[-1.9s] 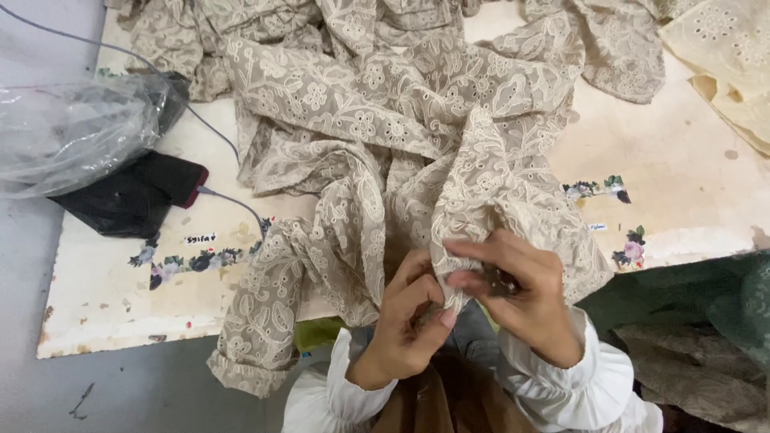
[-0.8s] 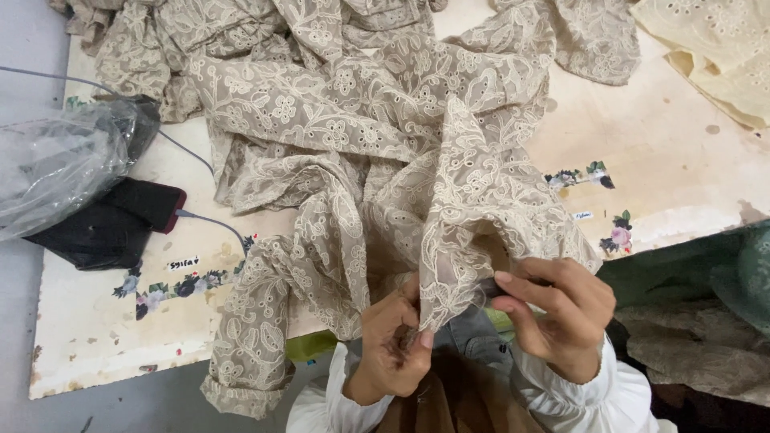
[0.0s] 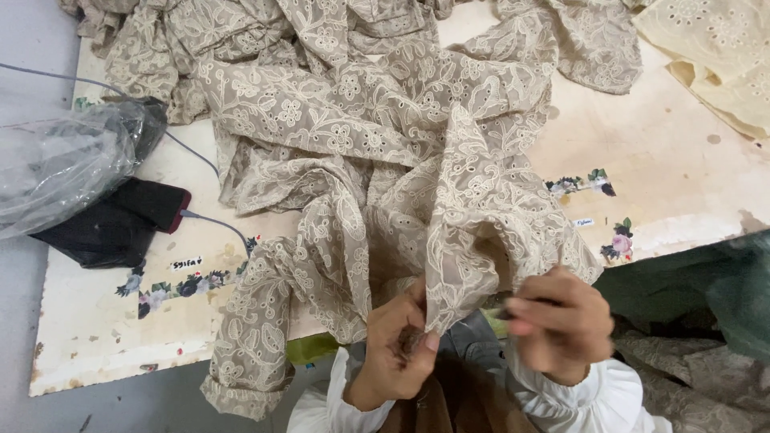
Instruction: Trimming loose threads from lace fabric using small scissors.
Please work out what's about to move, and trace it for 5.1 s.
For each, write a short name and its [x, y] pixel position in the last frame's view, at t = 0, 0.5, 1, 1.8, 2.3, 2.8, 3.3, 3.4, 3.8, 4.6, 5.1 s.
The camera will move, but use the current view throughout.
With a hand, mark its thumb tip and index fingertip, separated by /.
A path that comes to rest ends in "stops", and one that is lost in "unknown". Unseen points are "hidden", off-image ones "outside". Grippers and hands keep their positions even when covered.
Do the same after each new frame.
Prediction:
beige floral lace blouse: [395, 210] [390, 205] [391, 206] [388, 207] [390, 206] [388, 204] [388, 208] [390, 218] [367, 209] [408, 208] [377, 195]
small dark thread scissors: [510, 313] [510, 252] [533, 326] [488, 303] [492, 316] [476, 307] [483, 285] [520, 260] [507, 239] [465, 289] [578, 155]
left hand: [437, 334]/[415, 342] [421, 303]/[410, 323] [411, 304]/[403, 321] [404, 305]/[399, 322] [421, 316]/[416, 325] [421, 323]/[400, 334] [427, 319]/[419, 317] [404, 291]/[388, 287] [375, 270]/[366, 270] [387, 295]/[372, 317] [156, 151]/[168, 139]
right hand: [506, 318]/[511, 314] [483, 243]/[471, 233] [507, 339]/[506, 291] [465, 315]/[471, 294] [447, 302]/[449, 304] [459, 319]/[463, 296] [452, 293]/[438, 292] [481, 261]/[471, 258] [469, 235]/[471, 211] [429, 291]/[401, 272] [557, 149]/[566, 143]

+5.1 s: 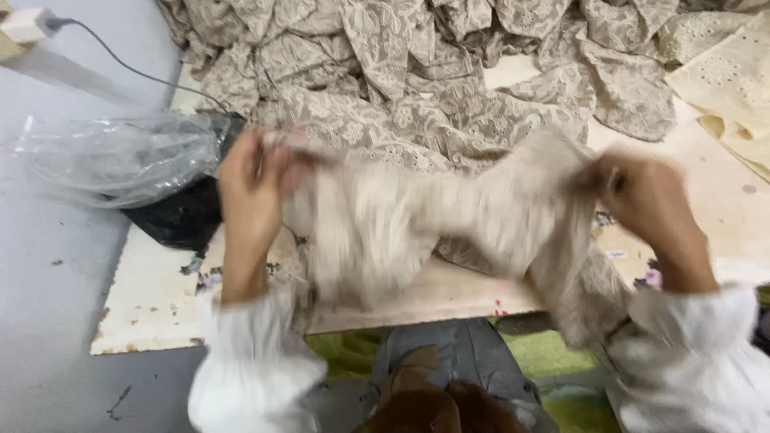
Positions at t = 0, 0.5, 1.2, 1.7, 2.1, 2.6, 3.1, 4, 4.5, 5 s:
small dark thread scissors: [611, 183] [554, 285] [631, 317] [658, 321] [515, 298] [569, 297] [565, 336] [526, 313] [560, 285] [495, 314]
left hand: [267, 139]/[271, 134] [352, 287]/[336, 276] [468, 276]/[474, 296] [385, 263]/[416, 245] [426, 298]/[461, 264] [418, 294]/[447, 277] [418, 293]/[435, 277] [418, 298]/[434, 275] [338, 276]/[341, 279] [453, 322]/[441, 277]
right hand: [591, 177]/[600, 171] [538, 256]/[540, 254] [603, 282]/[626, 273] [638, 289]/[662, 276] [486, 296]/[472, 286] [518, 290]/[520, 281] [529, 319]/[525, 325] [508, 320]/[518, 311] [530, 262]/[531, 267] [468, 288]/[462, 280]

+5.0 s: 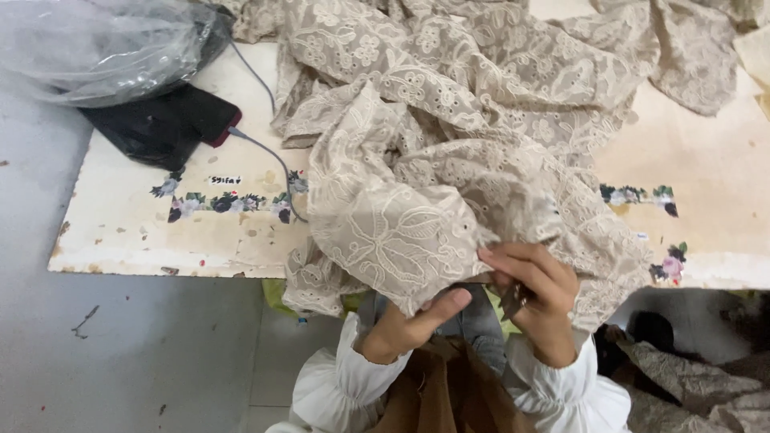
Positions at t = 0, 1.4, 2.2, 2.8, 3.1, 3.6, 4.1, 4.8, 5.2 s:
beige floral lace blouse: [457, 162] [447, 157] outside [451, 81] [453, 89] [453, 105] [449, 124] [457, 139] [457, 136]
small dark thread scissors: [515, 297] [576, 251] outside [467, 180] [445, 154] [497, 213] [529, 296] [475, 318] [437, 262]
left hand: [460, 296]/[453, 244] [397, 277]/[367, 255] unknown
right hand: [487, 264]/[482, 254] [553, 246]/[572, 215] outside [441, 183]/[441, 167] [433, 171]/[426, 153] [458, 198]/[461, 199] [478, 290]/[477, 301] [450, 335]/[435, 322] [442, 259]/[434, 261]

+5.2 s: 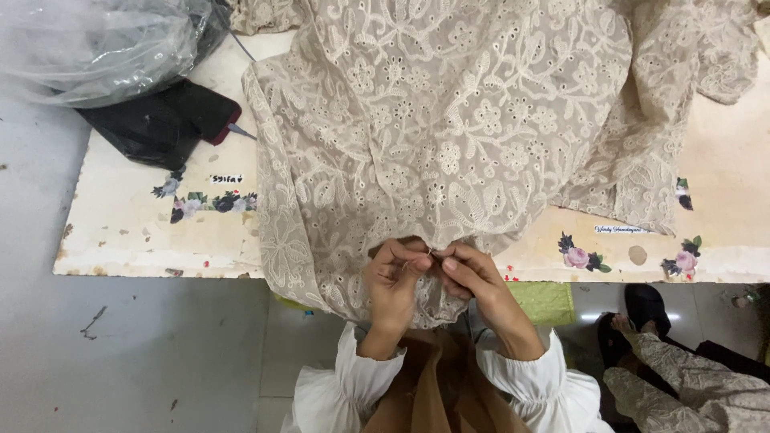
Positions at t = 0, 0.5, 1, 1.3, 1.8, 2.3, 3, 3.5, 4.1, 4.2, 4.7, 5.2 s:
beige floral lace blouse: [463, 132] [462, 131] [478, 105] [477, 108] [472, 113] [467, 114] [452, 117] [441, 122] [447, 125] stops
small dark thread scissors: [443, 263] [490, 262] [583, 155] [530, 237] [636, 214] [685, 211] [559, 256] [539, 160] [587, 178] [600, 179] [529, 189] [590, 207]
left hand: [426, 252]/[421, 260] [440, 271]/[433, 273] [410, 247]/[394, 217] [439, 260]/[431, 257] [343, 243]/[355, 264] [230, 215]/[205, 167] [499, 136]/[503, 96] [486, 122]/[491, 123] [462, 145]/[467, 135] [470, 141]/[466, 145] [473, 148]/[449, 123] [454, 163]/[457, 150]
right hand: [448, 261]/[440, 263] [454, 263]/[454, 232] [526, 152]/[532, 149] [481, 208]/[480, 173] [596, 215]/[587, 208] [649, 183]/[651, 173] [540, 257]/[532, 232] [523, 165]/[549, 123] [570, 157]/[579, 148] [583, 154]/[594, 155] [508, 180]/[518, 178] [573, 175]/[577, 188]

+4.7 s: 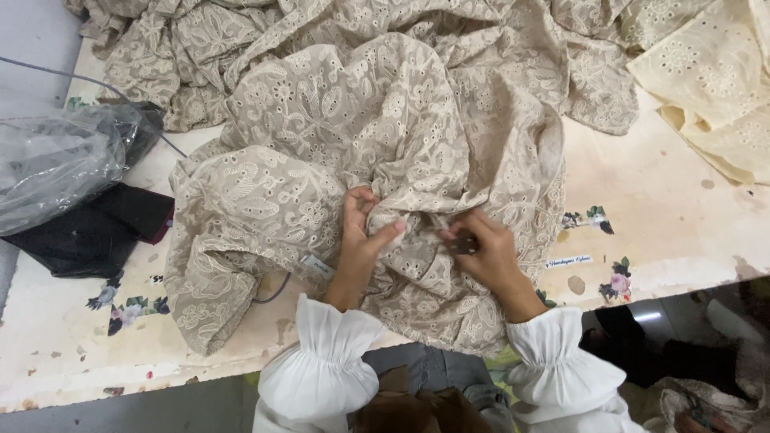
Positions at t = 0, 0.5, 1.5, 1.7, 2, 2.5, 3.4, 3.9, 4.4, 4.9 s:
beige floral lace blouse: [373, 192] [375, 196] [377, 205] [383, 210] [379, 209] [376, 193] [373, 195] [376, 193] [405, 193] [385, 191]
small dark thread scissors: [463, 242] [514, 255] [541, 273] [494, 277] [496, 292] [516, 358] [511, 289] [517, 302] [471, 275] [468, 273]
left hand: [397, 219]/[372, 199] [388, 230]/[385, 221] [444, 240]/[435, 232] [438, 242]/[437, 244] [463, 248]/[454, 270] [443, 233]/[458, 250] [465, 257]/[466, 264] [462, 261]/[461, 271] [451, 253]/[451, 263] [457, 261]/[453, 270]
right hand: [443, 236]/[451, 233] [492, 229]/[499, 238] [519, 258]/[528, 244] [456, 259]/[495, 240] [471, 257]/[475, 257] [478, 344]/[482, 338] [474, 272]/[482, 264] [480, 286]/[486, 261] [481, 270]/[458, 276] [479, 268]/[464, 269]

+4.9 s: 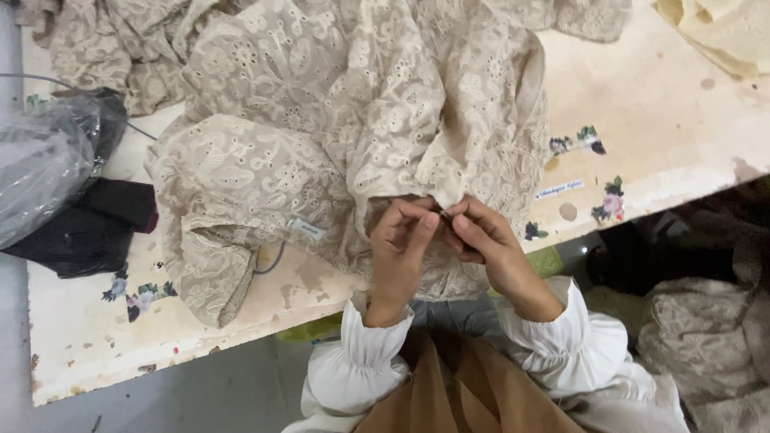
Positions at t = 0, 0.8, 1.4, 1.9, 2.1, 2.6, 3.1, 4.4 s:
beige floral lace blouse: [355, 150] [341, 160] [352, 152] [351, 161] [351, 165] [342, 173] [281, 144] [367, 160]
small dark thread scissors: [450, 221] [489, 206] [502, 204] [537, 187] [591, 166] [496, 201] [590, 151] hidden
left hand: [435, 213]/[433, 221] [418, 256]/[418, 245] [509, 287]/[510, 287] [528, 274]/[528, 272] [424, 226]/[406, 189] [383, 191]/[378, 237] [118, 209]/[38, 218] outside
right hand: [460, 215]/[446, 218] [460, 202]/[462, 192] [476, 198]/[479, 192] [507, 173]/[509, 166] [559, 138]/[557, 137] [453, 207]/[449, 198] [551, 136]/[547, 118] unknown

